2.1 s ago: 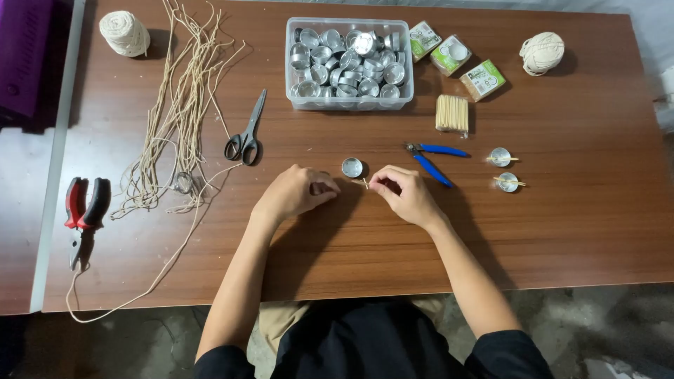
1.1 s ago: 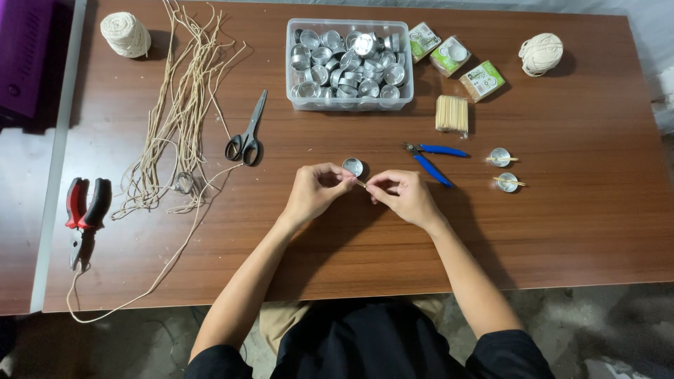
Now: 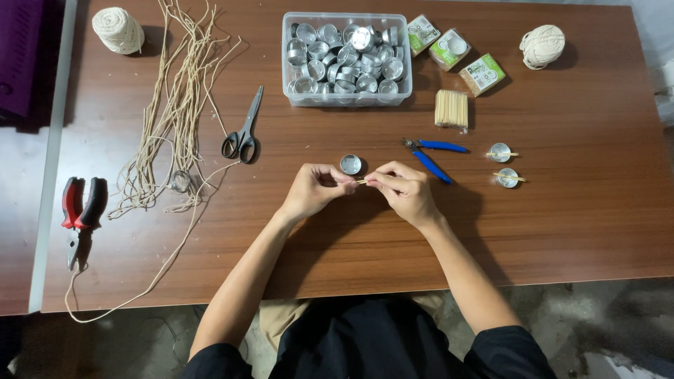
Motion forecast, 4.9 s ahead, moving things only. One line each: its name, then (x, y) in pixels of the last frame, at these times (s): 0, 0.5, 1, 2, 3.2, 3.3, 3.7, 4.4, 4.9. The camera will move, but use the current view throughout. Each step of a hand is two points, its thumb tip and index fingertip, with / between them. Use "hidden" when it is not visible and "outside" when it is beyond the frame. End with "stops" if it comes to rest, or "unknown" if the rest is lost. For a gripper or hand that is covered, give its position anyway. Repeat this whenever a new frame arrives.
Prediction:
left hand: (357, 187)/(354, 180) (356, 189)/(358, 184) (354, 188)/(354, 184) (355, 181)/(355, 178) (356, 186)/(354, 181) (355, 184)/(353, 178) (352, 185)/(354, 179) (352, 184)/(339, 192) (354, 186)/(349, 186)

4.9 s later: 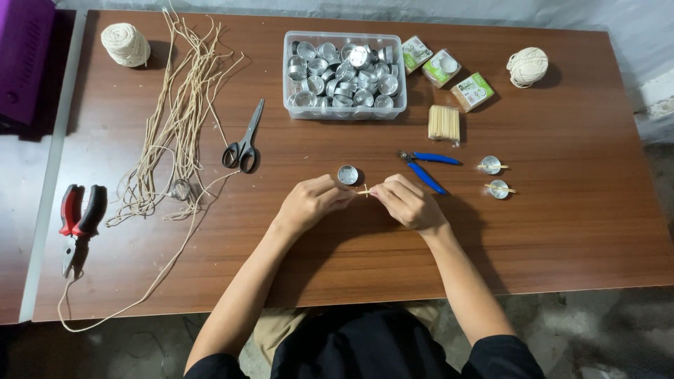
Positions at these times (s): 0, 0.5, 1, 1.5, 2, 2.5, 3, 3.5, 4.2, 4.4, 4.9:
left hand: (352, 195)/(347, 195) (323, 206)/(318, 193) (329, 192)/(323, 184) (345, 177)/(352, 167) (349, 184)/(357, 172) (353, 183)/(354, 177) (357, 185)/(356, 176) (357, 187)/(351, 178) (351, 182)/(346, 179) (346, 179)/(344, 178) (354, 188)/(354, 180)

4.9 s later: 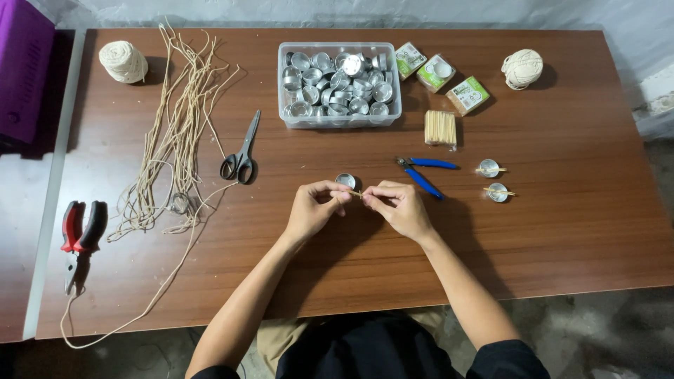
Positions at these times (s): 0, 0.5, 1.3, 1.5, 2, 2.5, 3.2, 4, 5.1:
wooden toothpicks with short wick: (356, 194) (358, 196) (356, 199) (356, 198) (356, 193) (356, 191) (354, 208) (352, 205) (353, 199)
left hand: (351, 196)/(350, 189) (354, 194)/(350, 177) (351, 198)/(352, 194) (353, 197)/(351, 195) (351, 191)/(348, 190) (350, 190)/(349, 188) (345, 199)/(346, 205) (329, 191)/(331, 200) (336, 191)/(334, 196)
right hand: (364, 198)/(361, 196) (363, 200)/(359, 200) (361, 201)/(357, 203) (361, 200)/(357, 203) (362, 196)/(358, 198) (363, 192)/(358, 195) (359, 207)/(357, 215) (362, 207)/(354, 204) (362, 204)/(356, 199)

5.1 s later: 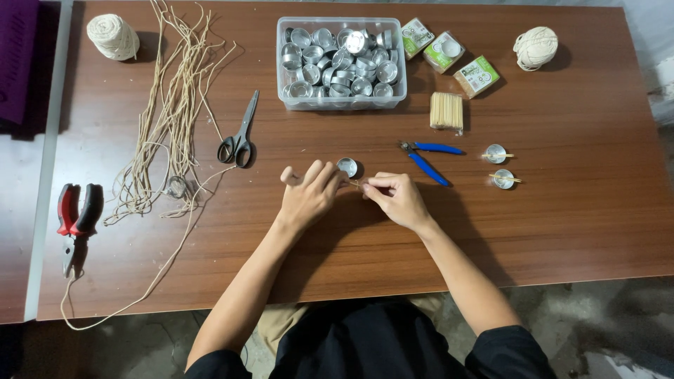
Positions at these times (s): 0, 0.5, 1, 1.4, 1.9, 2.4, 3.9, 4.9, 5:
wooden toothpicks with short wick: (356, 184) (366, 165) (366, 169) (359, 180) (360, 181) (362, 178) (369, 179) (375, 193) (372, 185)
left hand: (338, 176)/(336, 181) (354, 200)/(354, 171) (355, 179)/(349, 157) (354, 180)/(354, 171) (358, 179)/(352, 167) (360, 183)/(357, 175) (355, 180)/(353, 176) (364, 192)/(362, 187) (360, 189)/(361, 184)
right hand: (365, 190)/(359, 184) (376, 170)/(370, 169) (373, 171)/(371, 171) (367, 181)/(361, 181) (365, 185)/(360, 183) (364, 180)/(363, 174) (361, 183)/(365, 184) (372, 182)/(375, 184) (371, 181)/(375, 184)

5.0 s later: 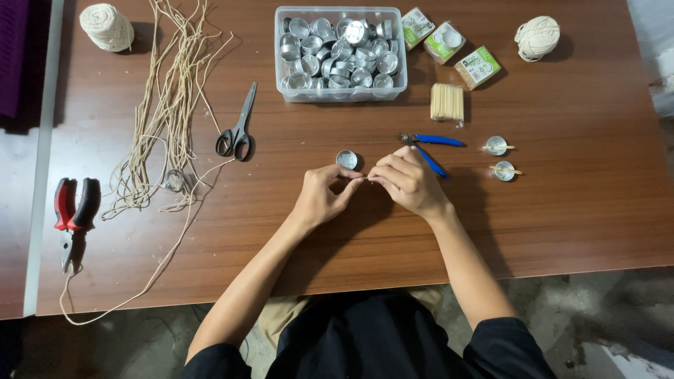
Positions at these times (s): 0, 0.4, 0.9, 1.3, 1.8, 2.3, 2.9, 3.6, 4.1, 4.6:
wooden toothpicks with short wick: (371, 178) (369, 166) (369, 179) (373, 191) (364, 172) stops
left hand: (359, 181)/(359, 177) (353, 171)/(351, 170) (354, 172)/(352, 174) (358, 180)/(356, 180) (347, 168)/(348, 168) (346, 167)/(345, 166) (350, 168)/(350, 164) (353, 172)/(352, 166) stops
right hand: (369, 174)/(374, 176) (361, 176)/(363, 177) (357, 177)/(358, 179) (362, 178)/(364, 179) (365, 173)/(367, 173) (368, 171)/(364, 170) stops

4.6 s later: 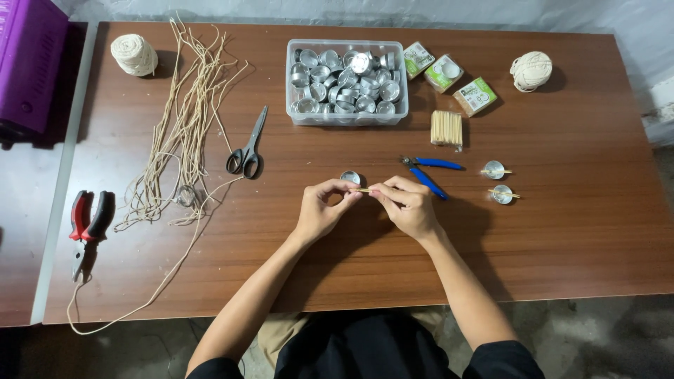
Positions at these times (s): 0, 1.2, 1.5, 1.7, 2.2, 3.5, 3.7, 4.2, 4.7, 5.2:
left hand: (361, 195)/(360, 186) (358, 187)/(357, 183) (360, 191)/(361, 183) (360, 192)/(361, 181) (357, 196)/(358, 196) (351, 193)/(340, 197) (349, 194)/(341, 195) (355, 192)/(349, 191) (355, 195)/(351, 194) (350, 191)/(344, 195)
right hand: (370, 190)/(369, 188) (373, 191)/(368, 189) (371, 195)/(366, 194) (371, 197)/(365, 197) (371, 201)/(365, 204) (369, 204)/(363, 206) (371, 200)/(364, 200) (375, 189)/(370, 187) (370, 203)/(366, 207) (372, 205)/(367, 207)

